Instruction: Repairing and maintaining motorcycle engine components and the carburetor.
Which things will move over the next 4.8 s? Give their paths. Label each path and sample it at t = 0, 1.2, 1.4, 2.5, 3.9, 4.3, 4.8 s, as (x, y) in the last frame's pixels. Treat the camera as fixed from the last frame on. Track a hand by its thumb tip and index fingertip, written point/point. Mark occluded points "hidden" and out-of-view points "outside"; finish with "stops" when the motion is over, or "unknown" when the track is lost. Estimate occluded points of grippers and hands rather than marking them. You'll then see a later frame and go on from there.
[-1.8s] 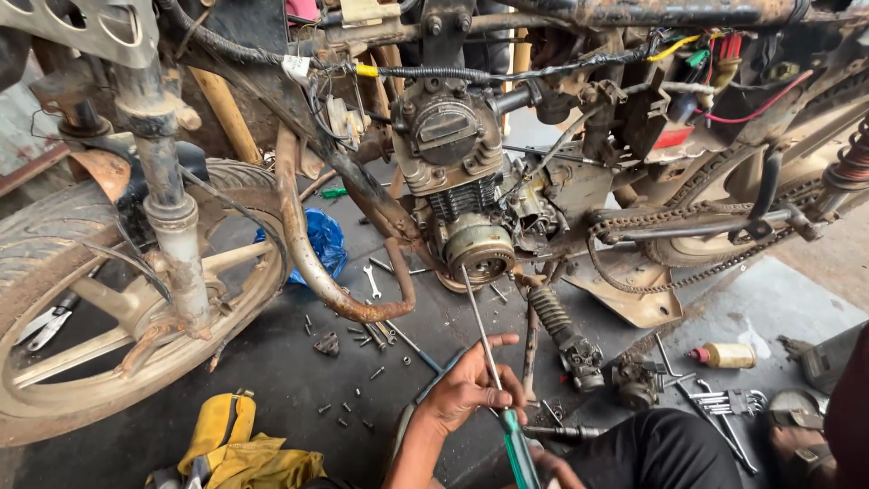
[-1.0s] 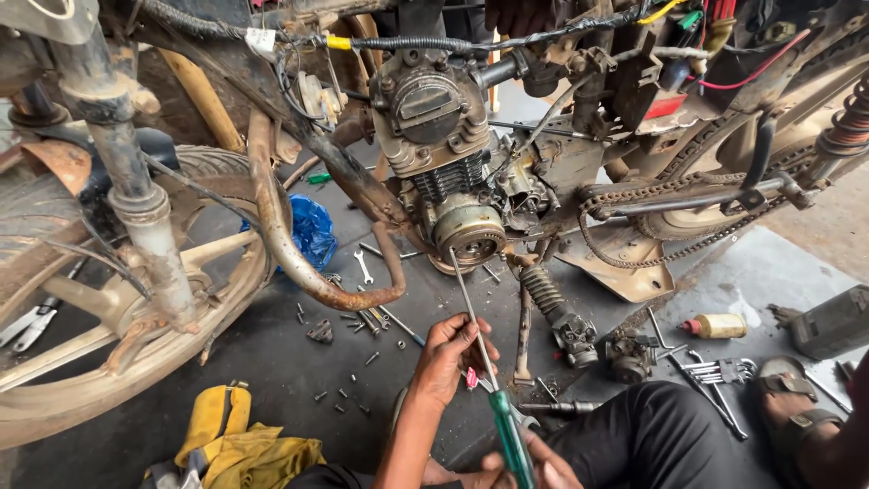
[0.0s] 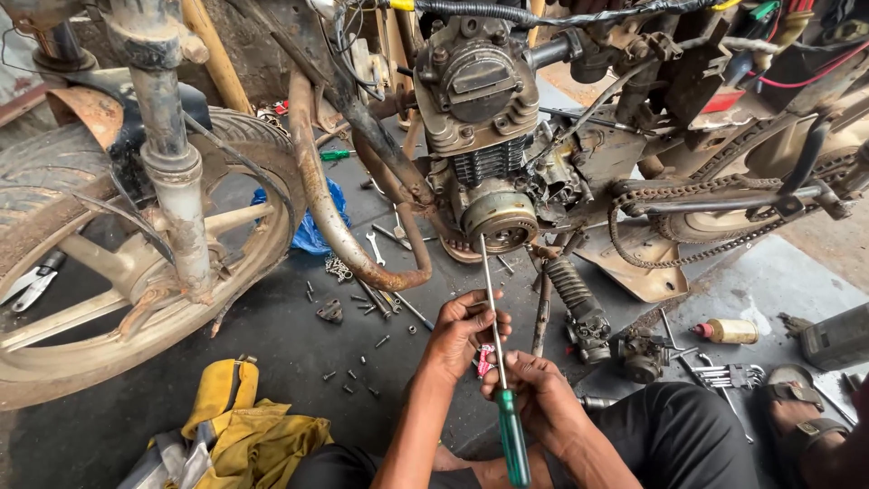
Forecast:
green-handled screwdriver: (501, 367) (525, 362) (516, 361) (512, 363) (499, 351) (508, 343) (499, 333)
left hand: (493, 311)/(500, 295) (505, 312)/(513, 293) (505, 313)/(510, 297) (506, 310)/(508, 303) (487, 308)/(481, 306) (483, 295)/(490, 292) (478, 293)/(479, 297)
right hand: (507, 357)/(496, 365) (531, 358)/(513, 350) (527, 366)/(510, 366) (515, 366)/(506, 365) (499, 358)/(499, 372) (512, 346)/(496, 345) (509, 349)/(505, 350)

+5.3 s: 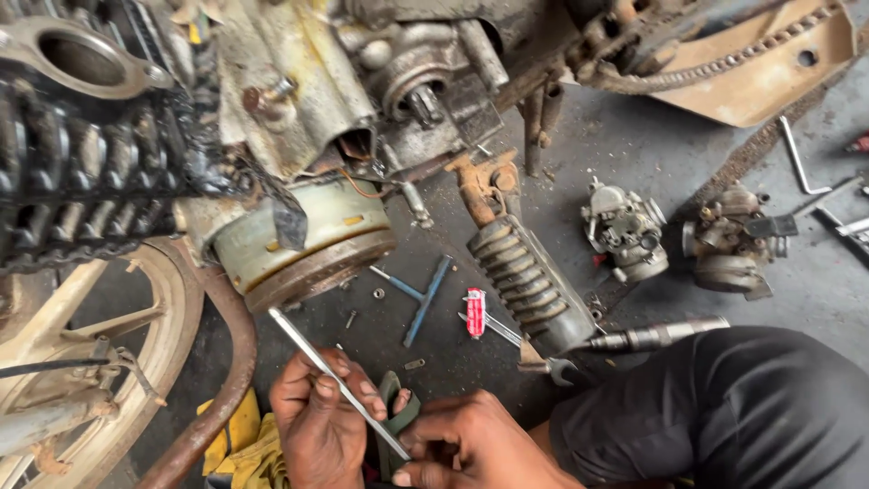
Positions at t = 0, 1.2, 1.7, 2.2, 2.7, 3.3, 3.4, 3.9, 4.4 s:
green-handled screwdriver: (384, 433) (340, 390) (330, 374) (340, 389) (331, 382) (349, 397) (352, 401) (356, 416) (350, 387)
left hand: (323, 379)/(342, 369) (427, 211)/(318, 126) (430, 232)/(335, 119) (439, 223)/(322, 121) (439, 228)/(329, 119) (450, 212)/(322, 121) (453, 213)/(322, 121) (450, 234)/(333, 139) (439, 239)/(361, 170)
right hand: (407, 477)/(433, 464) (401, 448)/(390, 457) (417, 457)/(407, 474) (420, 459)/(410, 474) (417, 453)/(403, 465) (422, 453)/(406, 465) (423, 459)/(405, 467) (419, 469)/(389, 455) (423, 452)/(408, 450)

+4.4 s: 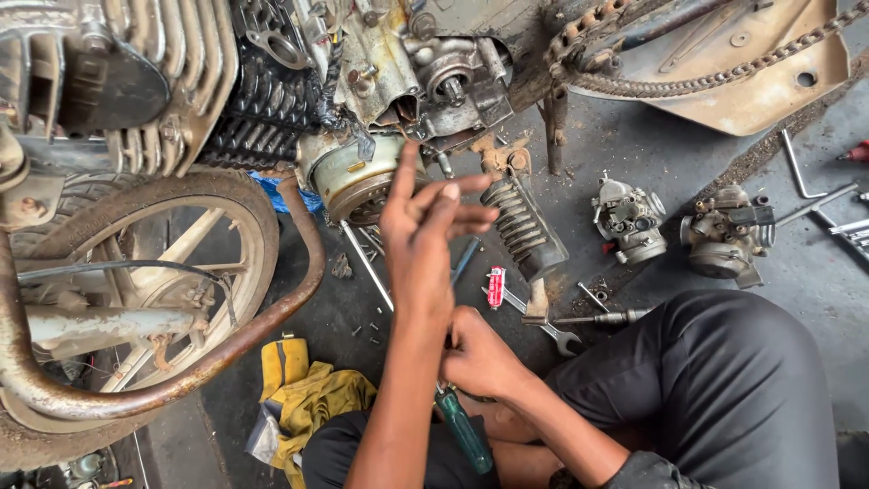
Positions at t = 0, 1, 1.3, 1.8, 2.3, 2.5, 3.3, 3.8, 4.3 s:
green-handled screwdriver: (390, 307) (419, 321) (415, 325) (417, 325) (417, 325) (416, 324) (412, 325) (426, 361) (406, 370)
left hand: (454, 188)/(409, 143) (428, 116)/(440, 106) (424, 110)/(432, 100) (422, 105)/(438, 97) (397, 99)/(417, 104) (411, 109)/(428, 112) (393, 133)/(425, 152) (389, 281)/(403, 265) (411, 252)/(416, 262)
right hand: (438, 362)/(428, 360) (423, 339)/(421, 324) (423, 344)/(419, 327) (421, 338)/(419, 328) (426, 345)/(420, 328) (422, 341)/(417, 329) (417, 338)/(411, 331) (425, 336)/(421, 331) (405, 440)/(425, 403)

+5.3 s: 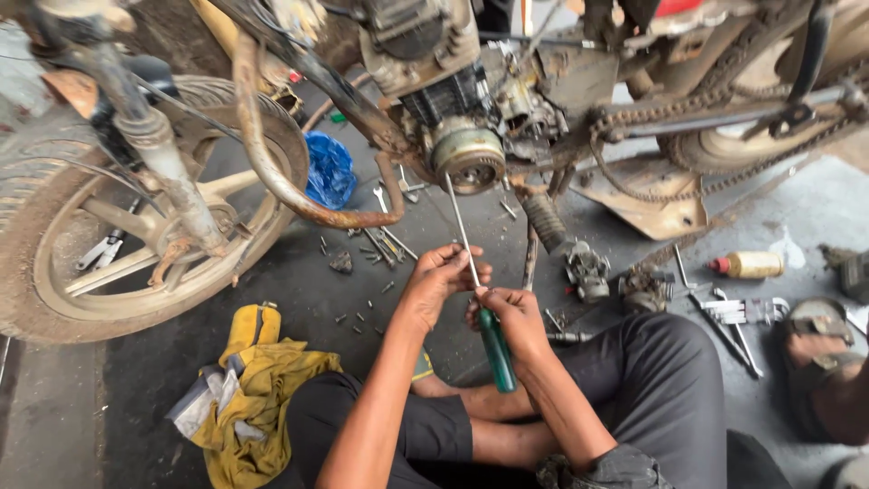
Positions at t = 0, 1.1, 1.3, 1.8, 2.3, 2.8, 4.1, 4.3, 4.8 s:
green-handled screwdriver: (478, 283) (453, 286) (453, 283) (491, 334) stops
left hand: (476, 259)/(474, 261) (457, 259)/(450, 267) (446, 269)/(449, 275) (462, 273)/(448, 267) (465, 164)/(447, 157) (469, 172)/(443, 161) (463, 158)/(441, 156) (465, 159)/(444, 158) (460, 152)/(433, 179)
right hand: (478, 290)/(472, 309) (482, 204)/(484, 206) (476, 174)/(487, 177) (470, 164)/(481, 162) (477, 165)/(487, 170) (479, 165)/(483, 176) (511, 308)/(519, 305) (527, 322)/(524, 320) (543, 316)/(532, 309)

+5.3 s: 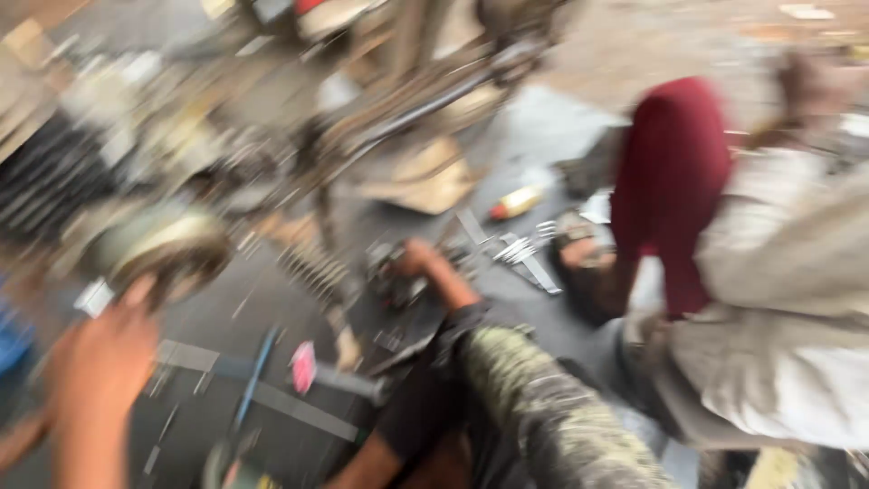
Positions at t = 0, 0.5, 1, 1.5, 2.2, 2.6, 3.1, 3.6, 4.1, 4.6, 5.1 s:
silver carburetor: (391, 276) (403, 281) (395, 284) (386, 288) (320, 442) outside outside outside outside outside outside
left hand: (159, 318)/(160, 306) (158, 290)/(159, 317) (170, 266)/(160, 311) (171, 254)/(165, 299) (255, 365)/(257, 338) outside/(254, 425) outside/(210, 464) outside/(183, 484) outside outside outside
right hand: (395, 268)/(410, 256) (398, 301)/(392, 267) (403, 291)/(400, 254) (398, 289)/(392, 251) (393, 393)/(398, 356) outside/(339, 459) outside/(320, 483) outside/(346, 436) outside/(333, 449) outside/(358, 419) outside/(348, 439)

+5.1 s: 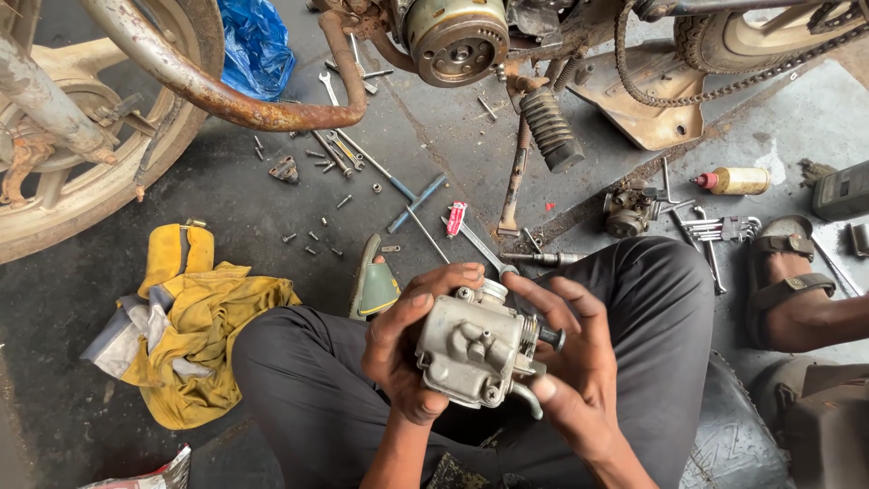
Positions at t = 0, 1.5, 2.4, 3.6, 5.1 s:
silver carburetor: (478, 345) (502, 320) (504, 320) (495, 316) (498, 314)
left hand: (436, 411)/(428, 293) (464, 333)/(490, 247) (458, 319)/(487, 253) (453, 320)/(477, 257) (455, 330)/(478, 263)
right hand: (536, 376)/(559, 279) (566, 364)/(587, 248) (603, 307)/(626, 218) (560, 334)/(613, 225) (615, 294)/(633, 233)

